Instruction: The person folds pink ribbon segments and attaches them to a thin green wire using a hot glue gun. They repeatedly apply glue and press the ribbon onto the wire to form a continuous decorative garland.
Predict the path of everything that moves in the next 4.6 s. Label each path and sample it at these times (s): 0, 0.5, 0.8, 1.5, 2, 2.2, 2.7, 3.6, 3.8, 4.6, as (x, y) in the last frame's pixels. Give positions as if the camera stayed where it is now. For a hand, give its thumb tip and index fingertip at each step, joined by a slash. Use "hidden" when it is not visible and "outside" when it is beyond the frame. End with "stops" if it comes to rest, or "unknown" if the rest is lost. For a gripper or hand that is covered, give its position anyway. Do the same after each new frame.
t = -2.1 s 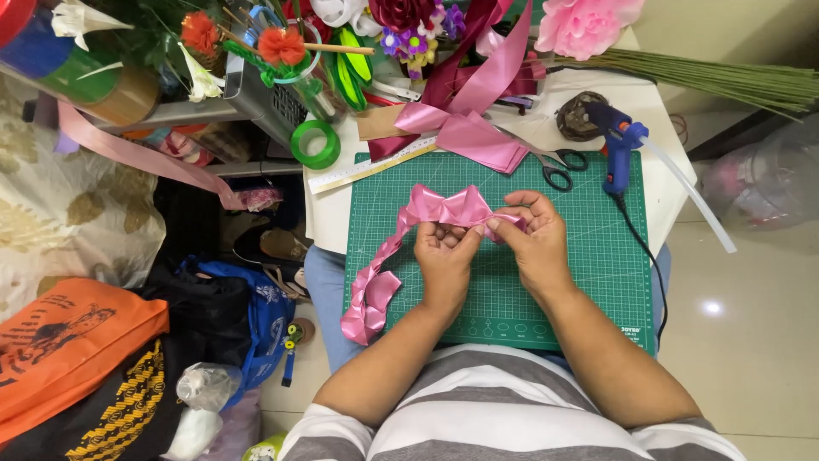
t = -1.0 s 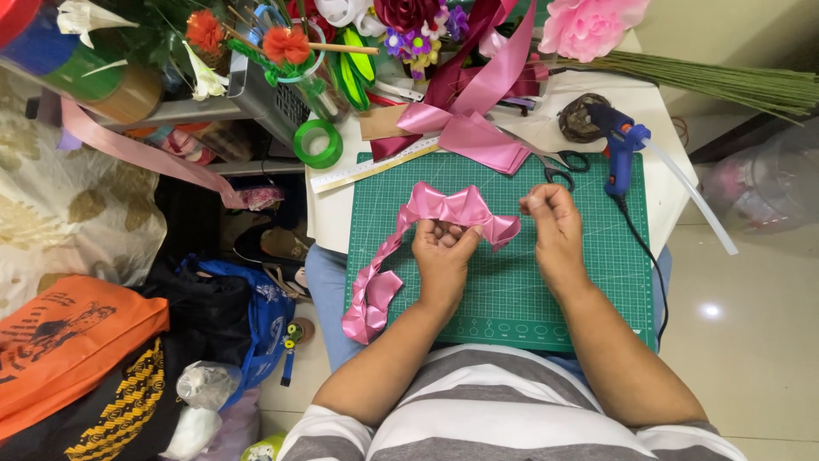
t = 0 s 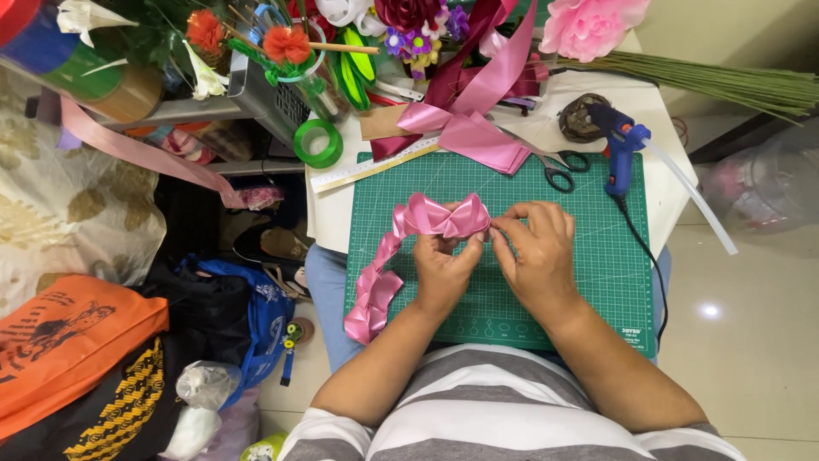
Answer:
pink folded ribbon petal garland: (409, 218) (410, 221) (412, 214) (405, 212) (393, 203) (400, 203) (425, 209) (437, 239) (434, 241) (429, 242)
left hand: (488, 232)/(464, 210) (489, 235)/(468, 211) (488, 232)/(464, 209) (474, 226)/(442, 204) (446, 212)/(413, 197) (444, 215)/(418, 204) (468, 224)/(447, 224) (499, 244)/(488, 239) (509, 245)/(497, 243) (479, 233)/(461, 247)
right hand: (492, 228)/(494, 230) (495, 225)/(496, 232) (503, 221)/(502, 229) (507, 217)/(502, 227) (524, 214)/(515, 222) (548, 229)/(539, 233) (689, 246)/(683, 246) (522, 249)/(526, 232) (518, 249)/(525, 231) (599, 219)/(623, 212)

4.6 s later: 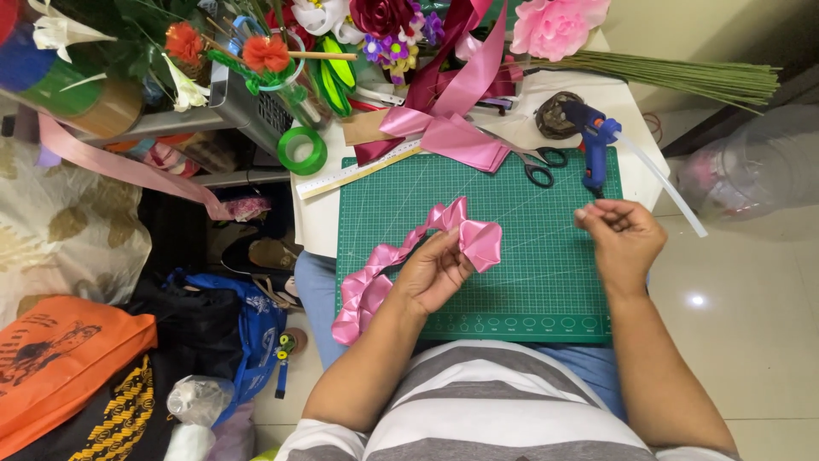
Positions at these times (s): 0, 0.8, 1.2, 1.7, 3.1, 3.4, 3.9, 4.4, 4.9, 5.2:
pink folded ribbon petal garland: (412, 239) (405, 239) (400, 231) (402, 226) (397, 217) (397, 208) (396, 207) (400, 209) (398, 215) (401, 215)
blue hot glue gun: (595, 136) (610, 131) (566, 260) (557, 275) (543, 274) (606, 223) (600, 129) (599, 135) stops
left hand: (459, 229)/(443, 243) (449, 227)/(431, 245) (446, 225)/(436, 232) (451, 235)/(456, 226) (447, 235)/(441, 231) (437, 225)/(430, 218) (435, 219)/(426, 214) (447, 218)/(435, 212) (470, 231)/(458, 227) (472, 231)/(460, 229)
right hand: (575, 210)/(597, 201) (594, 149)/(603, 144) (553, 279)/(547, 285) (550, 294)/(540, 286) (543, 296)/(544, 324) (596, 239)/(586, 267) (587, 142)/(599, 137) (535, 216)/(555, 201) (470, 249)/(475, 237) (472, 245)/(477, 241)

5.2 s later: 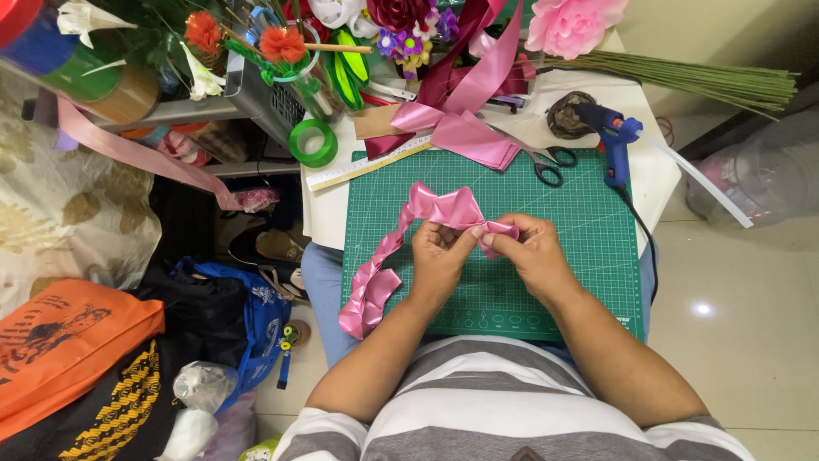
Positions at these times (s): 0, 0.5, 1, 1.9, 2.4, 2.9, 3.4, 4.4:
pink folded ribbon petal garland: (412, 207) (412, 207) (413, 219) (474, 177) (476, 153) (439, 175) (453, 123) (415, 135)
left hand: (482, 225)/(470, 223) (479, 225)/(461, 215) (496, 237)/(477, 214) (451, 151)/(490, 134) (430, 134)/(480, 100) (327, 192)/(341, 148) (468, 209)/(503, 222) (409, 223)/(394, 196)
right hand: (481, 239)/(486, 236) (487, 243)/(483, 233) (486, 241)/(492, 239) (506, 256)/(509, 202) (439, 302)/(423, 233) (513, 152)/(496, 138) (501, 114)/(516, 53) (489, 122)/(490, 92)

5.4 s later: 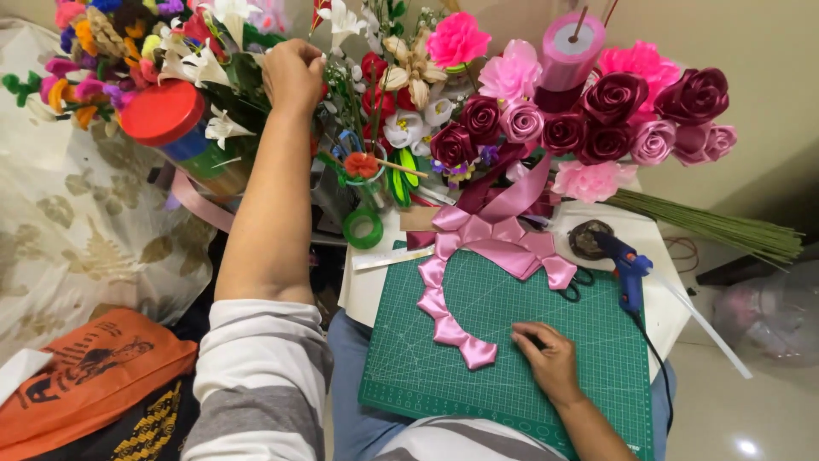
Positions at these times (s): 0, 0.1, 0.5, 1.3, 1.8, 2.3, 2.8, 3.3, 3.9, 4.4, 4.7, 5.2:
thin green wire: hidden hidden hidden hidden (491, 372) (484, 398) (489, 391) (492, 390) (522, 380) (523, 343) (519, 403) (519, 403)
left hand: (320, 59)/(320, 57) (321, 57)/(320, 57) (329, 59)/(328, 70) (226, 62)/(238, 73) (389, 235)/(391, 235) (462, 299)/(465, 300) (446, 295)/(451, 296) (422, 273)/(426, 273) (442, 270)/(443, 268) (466, 248)/(469, 256) (517, 316)/(520, 311) (545, 391)/(540, 387)
right hand: (513, 337)/(513, 329) (517, 335)/(515, 327) (519, 334)/(516, 330) (525, 329)/(524, 322) (581, 371)/(584, 365) (484, 337)/(482, 327) (494, 338)/(492, 351) (529, 385)/(524, 395) (586, 407)/(579, 416) (642, 394)/(631, 375) (636, 412)/(596, 354) (608, 441)/(582, 370)

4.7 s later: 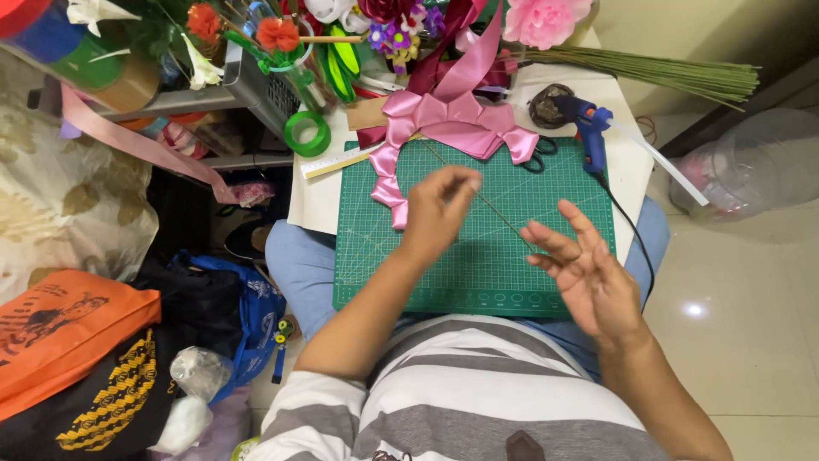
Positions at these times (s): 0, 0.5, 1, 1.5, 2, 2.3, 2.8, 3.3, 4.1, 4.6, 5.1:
pink folded ribbon petal garland: (401, 125) (401, 125) (401, 125) (401, 125) (401, 125) (401, 125) (401, 125) (401, 125) (401, 125) (407, 111) (408, 107)
thin green wire: (489, 205) (489, 205) (489, 205) (489, 205) (489, 205) (489, 205) (489, 205) (489, 205) (494, 205) (530, 219) (530, 241)
left hand: (479, 182)/(481, 176) (511, 239)/(506, 236) (482, 216)/(483, 224) (495, 217)/(499, 223) (488, 220)/(499, 221) (496, 233)/(504, 229) (500, 240)/(508, 235) (417, 203)/(396, 171) (417, 247)/(407, 244) (464, 127)/(468, 106) (480, 129)/(478, 125)
right hand: (603, 245)/(562, 203) (577, 275)/(548, 218) (617, 231)/(582, 191) (500, 240)/(506, 217) (509, 233)/(522, 211) (508, 237)/(511, 227) (516, 237)/(514, 234) (576, 236)/(562, 246) (518, 224)/(524, 225) (565, 251)/(568, 249) (550, 263)/(554, 248)

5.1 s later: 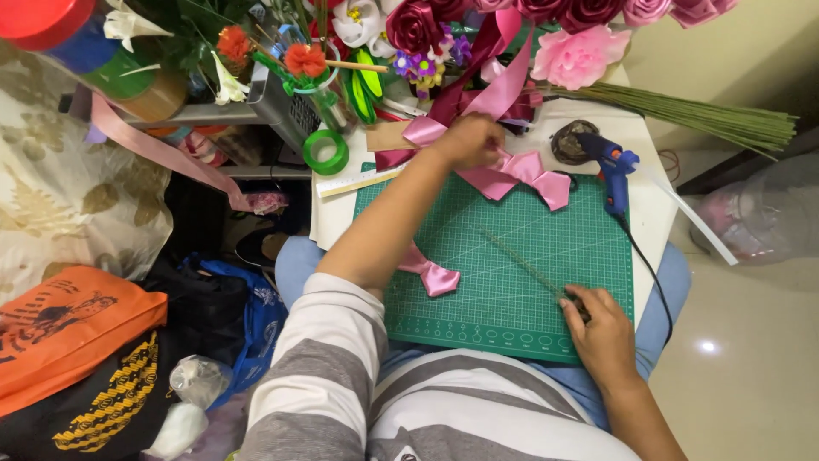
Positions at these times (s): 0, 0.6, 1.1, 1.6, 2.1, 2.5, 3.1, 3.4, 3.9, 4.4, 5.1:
pink folded ribbon petal garland: (429, 133) (419, 135) (421, 155) (421, 152) (418, 149) (413, 151) (437, 149) (434, 150) stops
blue hot glue gun: (612, 163) (612, 163) (612, 163) (612, 163) (609, 160) (637, 166) (526, 296) (516, 311) (510, 311) (507, 308) (507, 305)
thin green wire: (544, 280) (571, 278) (557, 258) stops
left hand: (499, 160)/(498, 155) (489, 105)/(477, 72) (423, 271)/(420, 256) (447, 258)/(443, 249) (425, 246)/(428, 234) (427, 243)/(418, 226) (433, 245)/(437, 230) (430, 250)/(439, 229) (434, 253)/(444, 233) stops
right hand: (563, 304)/(567, 288) (583, 290)/(583, 281) (499, 270)/(498, 248) (459, 294)/(460, 261) (592, 181)/(620, 166) (618, 177)/(619, 175) (516, 309)/(521, 324) (512, 327)/(515, 315) (506, 325)/(511, 322) (504, 324)/(513, 325) (502, 322)/(514, 317)

